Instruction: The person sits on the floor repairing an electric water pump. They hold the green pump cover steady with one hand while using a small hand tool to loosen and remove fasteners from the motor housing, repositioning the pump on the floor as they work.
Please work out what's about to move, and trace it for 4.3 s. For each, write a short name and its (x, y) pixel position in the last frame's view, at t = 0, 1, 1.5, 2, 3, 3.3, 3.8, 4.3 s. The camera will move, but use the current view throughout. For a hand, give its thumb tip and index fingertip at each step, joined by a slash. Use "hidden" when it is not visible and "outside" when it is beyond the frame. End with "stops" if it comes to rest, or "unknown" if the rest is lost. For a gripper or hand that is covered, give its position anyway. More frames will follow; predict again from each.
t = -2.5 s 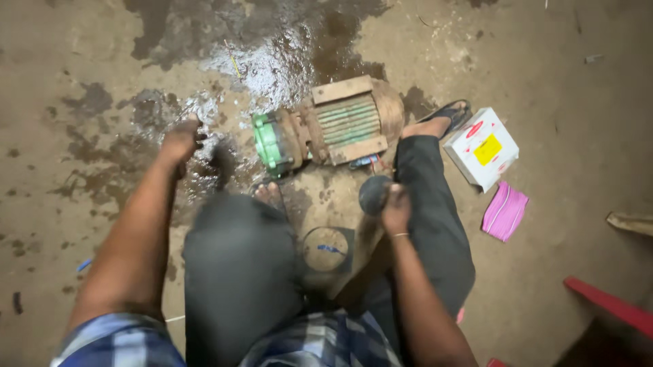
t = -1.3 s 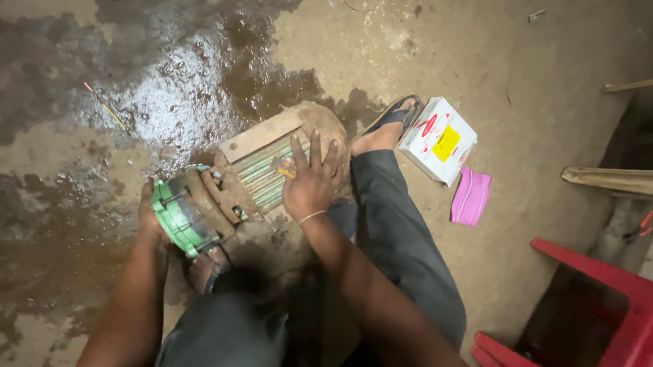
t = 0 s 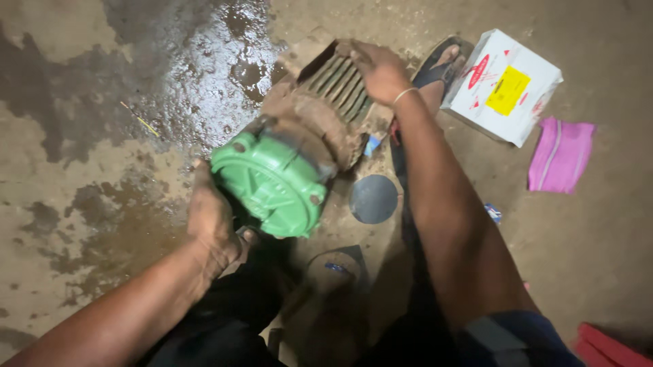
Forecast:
electric water pump with green cover: (298, 141) (429, 23) (393, 48) (339, 77) (360, 153) (375, 125) (360, 132) (360, 132)
small flat-bladed tool with orange and blue handle: hidden (518, 71) (497, 57) (473, 42) (383, 213) (362, 220) (391, 220) (411, 289)
left hand: (198, 163)/(240, 173) (374, 26)/outside (325, 39)/(319, 19) (411, 180)/(368, 145) (293, 143)/(300, 141) (318, 80)/(318, 66) (152, 155)/(197, 105) (420, 309)/(414, 281)
right hand: (354, 56)/(353, 43) (522, 44)/(510, 18) (409, 108)/(417, 98) (460, 16)/(433, 15) (388, 185)/(379, 179) (359, 199)/(344, 189) (389, 200)/(364, 202) (416, 310)/(427, 278)

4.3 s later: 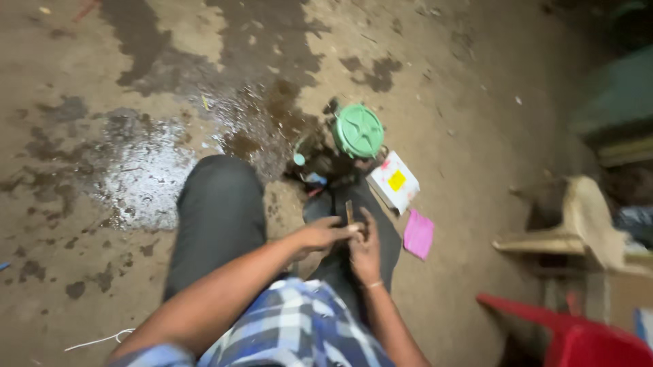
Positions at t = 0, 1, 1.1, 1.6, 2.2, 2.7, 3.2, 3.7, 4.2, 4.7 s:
electric water pump with green cover: (341, 145) (341, 145) (341, 145) (341, 145) (340, 142) (327, 153) (336, 160) (332, 160) (335, 162) (338, 173)
small flat-bladed tool with orange and blue handle: (351, 218) (261, 183) (267, 174) hidden hidden (319, 202) hidden hidden hidden (289, 224)
left hand: (354, 230)/(347, 232) (273, 180)/(271, 186) (277, 172)/(274, 178) (311, 122)/(306, 121) (313, 124)/(317, 128) (314, 173)/(326, 179) (312, 163)/(315, 167) (295, 164)/(296, 161) (321, 169)/(318, 174) (297, 227)/(291, 224)
right hand: (350, 235)/(361, 210) (428, 208)/(431, 200) (435, 190)/(433, 184) (390, 138)/(395, 137) (353, 120)/(366, 105) (337, 137)/(339, 121) (358, 130)/(366, 123) (350, 139)/(361, 127) (356, 148)/(365, 134) (366, 156)/(380, 141)

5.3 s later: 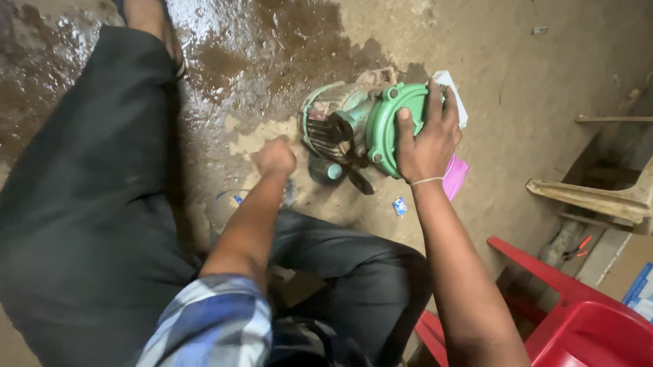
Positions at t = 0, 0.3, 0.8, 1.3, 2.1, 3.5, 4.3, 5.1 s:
electric water pump with green cover: (365, 127) (368, 126) (367, 126) (366, 126) (368, 123) (356, 113) (359, 125) (363, 124)
small flat-bladed tool with orange and blue handle: (292, 148) (292, 137) (289, 147) (296, 137) (292, 140) hidden (296, 126) (291, 108)
left hand: (291, 145)/(290, 137) (290, 143)/(290, 132) (284, 144)/(284, 135) (294, 142)/(291, 132) (290, 142)/(288, 131) (450, 283)/(473, 274) (286, 135)/(287, 130) (285, 112)/(286, 113)
right hand: (403, 112)/(435, 83) (395, 110)/(430, 81) (393, 109)/(429, 81) (396, 109)/(430, 81) (395, 106)/(428, 81) (377, 100)/(411, 69) (396, 106)/(428, 74) (397, 111)/(429, 79)

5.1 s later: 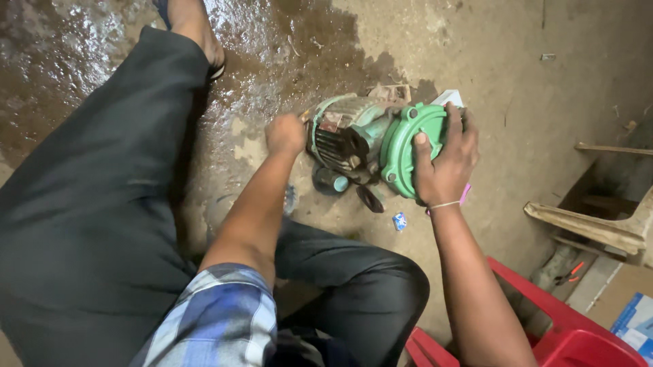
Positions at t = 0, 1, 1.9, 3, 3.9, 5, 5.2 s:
electric water pump with green cover: (380, 143) (376, 143) (379, 144) (376, 148) stops
small flat-bladed tool with orange and blue handle: (303, 118) (299, 133) hidden hidden (299, 140) (337, 89) (345, 77)
left hand: (297, 122)/(297, 123) (303, 141)/(313, 133) (320, 96)/(321, 97) (386, 87)/(373, 72) (297, 151)/(298, 151) (313, 102)/(303, 102) (332, 89)/(334, 81)
right hand: (418, 135)/(454, 105) (418, 132)/(454, 103) (429, 136)/(462, 107) (400, 137)/(440, 109) (427, 135)/(457, 112) (419, 136)/(450, 112) (418, 135)/(448, 112)

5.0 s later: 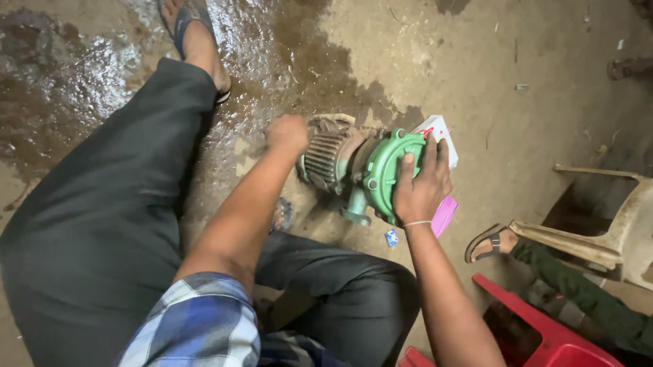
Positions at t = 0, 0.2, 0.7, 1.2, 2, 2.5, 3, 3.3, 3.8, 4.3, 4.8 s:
small flat-bladed tool with orange and blue handle: (332, 114) (340, 104) (333, 107) (316, 115) (306, 93) (314, 96) (275, 119) (300, 113) (298, 119) (302, 112) (315, 119)
left hand: (310, 125)/(301, 125) (328, 114)/(330, 106) (324, 115)/(324, 112) (318, 125)/(325, 121) (310, 110)/(318, 113) (315, 112)/(324, 115) (272, 125)/(271, 129) (297, 121)/(307, 118) (299, 132)/(309, 123) (300, 119)/(312, 121) (304, 121)/(310, 122)

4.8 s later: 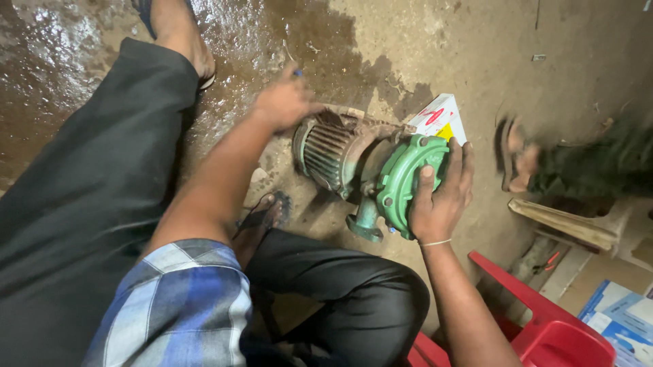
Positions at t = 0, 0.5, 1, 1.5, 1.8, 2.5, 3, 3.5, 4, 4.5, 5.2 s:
electric water pump with green cover: (370, 166) (381, 172) (378, 178) (385, 189) (396, 190) stops
small flat-bladed tool with orange and blue handle: (314, 100) (370, 72) (331, 116) (263, 194) (287, 304) (313, 189) (316, 193) (312, 182) (316, 182) (322, 176) (331, 178)
left hand: (302, 103)/(308, 103) (363, 87)/(366, 78) (324, 120)/(334, 100) (270, 190)/(256, 162) (288, 301)/(286, 291) (336, 82)/(342, 47) (347, 108)/(353, 79) (359, 127)/(363, 108) (362, 133)/(370, 117) stops
right hand: (426, 167)/(457, 142) (421, 172)/(455, 145) (400, 201)/(424, 158) (417, 197)/(455, 176) (315, 291)/(283, 289) (321, 170)/(315, 180) (327, 185)/(326, 181) (320, 173)/(309, 176) (327, 175)/(321, 174) (317, 164)/(303, 175) (319, 164)/(310, 171)

